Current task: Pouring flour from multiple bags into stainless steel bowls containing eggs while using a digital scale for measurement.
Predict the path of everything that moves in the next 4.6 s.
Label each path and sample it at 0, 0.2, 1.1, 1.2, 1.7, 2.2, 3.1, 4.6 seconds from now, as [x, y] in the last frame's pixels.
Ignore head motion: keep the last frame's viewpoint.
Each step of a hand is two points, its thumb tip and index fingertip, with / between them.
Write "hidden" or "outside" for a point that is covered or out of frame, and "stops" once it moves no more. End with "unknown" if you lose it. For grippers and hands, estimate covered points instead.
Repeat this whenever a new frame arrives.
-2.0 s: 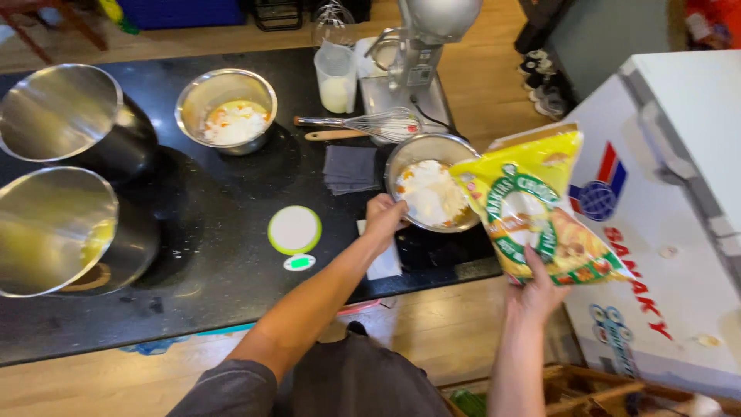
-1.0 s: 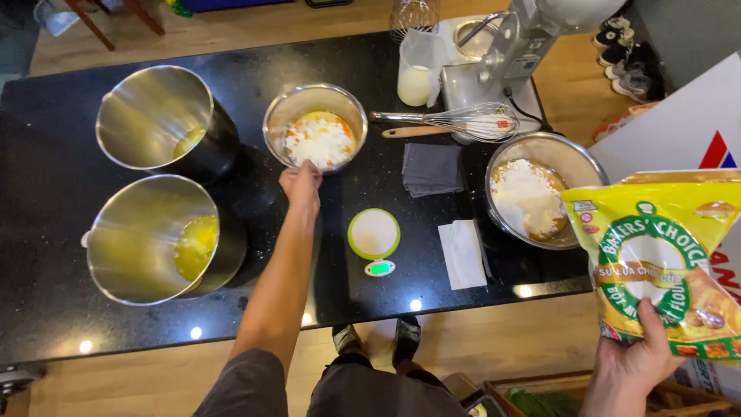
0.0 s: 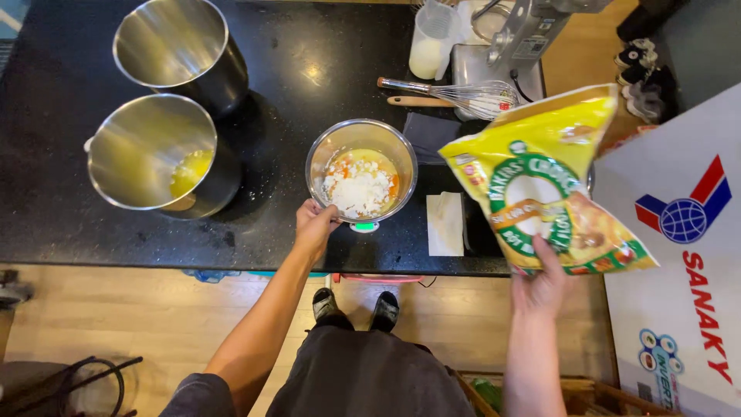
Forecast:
yellow Bakers' Choice flour bag: [542, 191] [501, 181] [452, 175] [454, 172] [452, 176] [438, 177] [422, 173] [431, 170]
small steel bowl of egg yolks and flour: [361, 171] [364, 175] [362, 201] stops
left hand: [337, 208]/[329, 205] [344, 209]/[333, 207] [372, 270]/[372, 226] [368, 273]/[381, 233] [345, 159]/[344, 137] [382, 165]/[385, 151] [371, 183]/[365, 175] [371, 178]/[368, 168]
right hand: [537, 239]/[573, 217] [505, 230]/[545, 206] [463, 220]/[497, 197] [466, 220]/[499, 196] [466, 218]/[500, 192] [461, 207]/[482, 181] [445, 198]/[455, 165] [450, 189]/[461, 159]

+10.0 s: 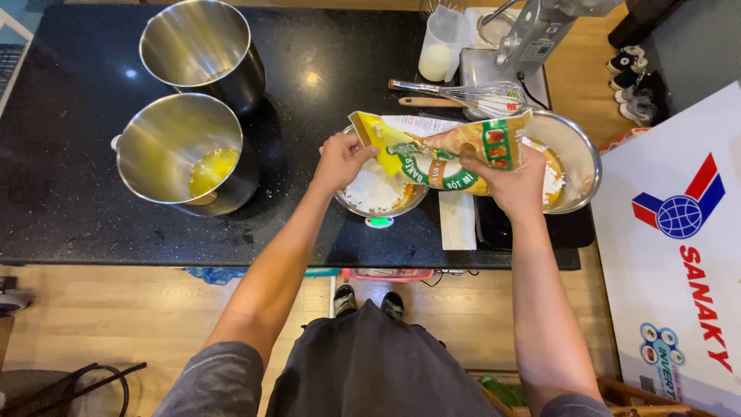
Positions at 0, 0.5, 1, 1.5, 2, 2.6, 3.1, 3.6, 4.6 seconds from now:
left hand: [376, 152]/[367, 149] [375, 147]/[364, 153] [382, 156]/[371, 152] [378, 152]/[371, 154] [379, 145]/[371, 149] [381, 152]/[365, 159] [376, 153]/[370, 147] [376, 158]/[371, 151] [386, 165]/[379, 156]

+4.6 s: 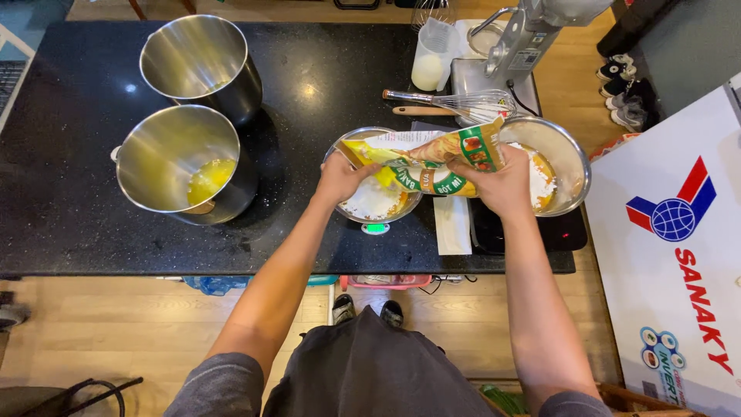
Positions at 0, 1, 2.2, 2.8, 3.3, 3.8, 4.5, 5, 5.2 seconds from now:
yellow Bakers' Choice flour bag: [424, 160] [426, 158] [434, 160] [430, 153] [452, 151] [479, 162] [477, 166] [483, 165] [485, 166]
left hand: [380, 172]/[373, 162] [379, 161]/[375, 157] [385, 157]/[384, 151] [384, 157]/[382, 154] [375, 157]/[357, 156] [408, 168]/[426, 167] [407, 176]/[418, 172] [407, 181]/[420, 170] [410, 183]/[422, 172]
right hand: [450, 167]/[456, 155] [451, 163]/[459, 151] [460, 169]/[468, 154] [453, 168]/[460, 154] [476, 170]/[491, 152] [496, 188]/[516, 168] [491, 188]/[509, 172] [497, 187]/[514, 172] [500, 190]/[517, 175]

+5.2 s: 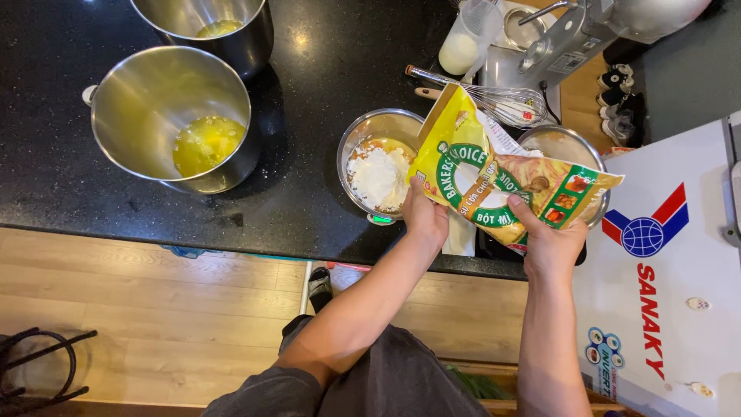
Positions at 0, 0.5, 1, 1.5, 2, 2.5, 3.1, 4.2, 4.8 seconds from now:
yellow Bakers' Choice flour bag: [494, 170] [490, 173] [486, 174] [450, 205] [425, 208] [419, 213] [429, 212] [429, 223] [431, 229]
left hand: [410, 180]/[423, 169] [423, 176]/[425, 170] [415, 180]/[422, 172] [394, 183]/[402, 179] [375, 183]/[370, 169] [395, 174]/[372, 169] [404, 184]/[384, 161] [395, 207]/[408, 192] [399, 214]/[415, 199]
right hand: [514, 199]/[533, 184] [506, 201]/[525, 185] [504, 207]/[524, 190] [457, 240]/[443, 225] [438, 246]/[419, 232] [454, 260]/[424, 232] [468, 255]/[419, 220] [450, 252]/[399, 228] [432, 243]/[392, 258]

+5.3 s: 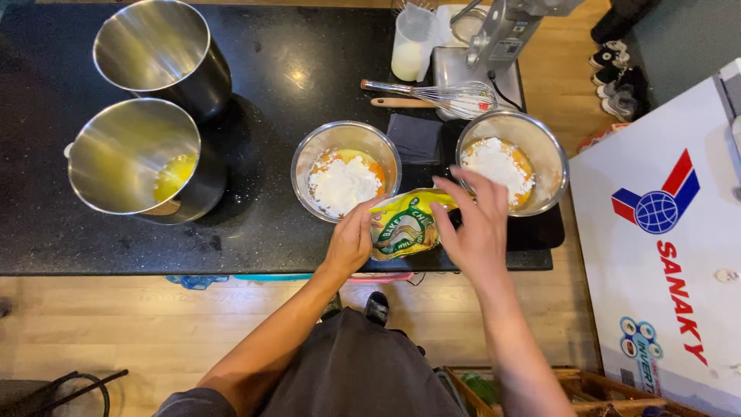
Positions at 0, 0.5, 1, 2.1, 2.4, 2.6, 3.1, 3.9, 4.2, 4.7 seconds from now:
left hand: [368, 211]/[383, 196] [371, 209]/[376, 186] [392, 213]/[378, 179] [334, 175]/[323, 182] [345, 167]/[333, 173] [367, 180]/[372, 160] [396, 204]/[387, 158] [399, 199]/[397, 188] [403, 195]/[401, 190] [405, 194]/[404, 190]
right hand: [435, 204]/[439, 181] [420, 196]/[419, 194] [412, 201]/[411, 200] [426, 191]/[428, 191] [431, 190]/[431, 189] [430, 189]/[431, 188] [430, 189]/[431, 187] [426, 195]/[427, 188] [419, 193]/[423, 191] [413, 195]/[421, 191]

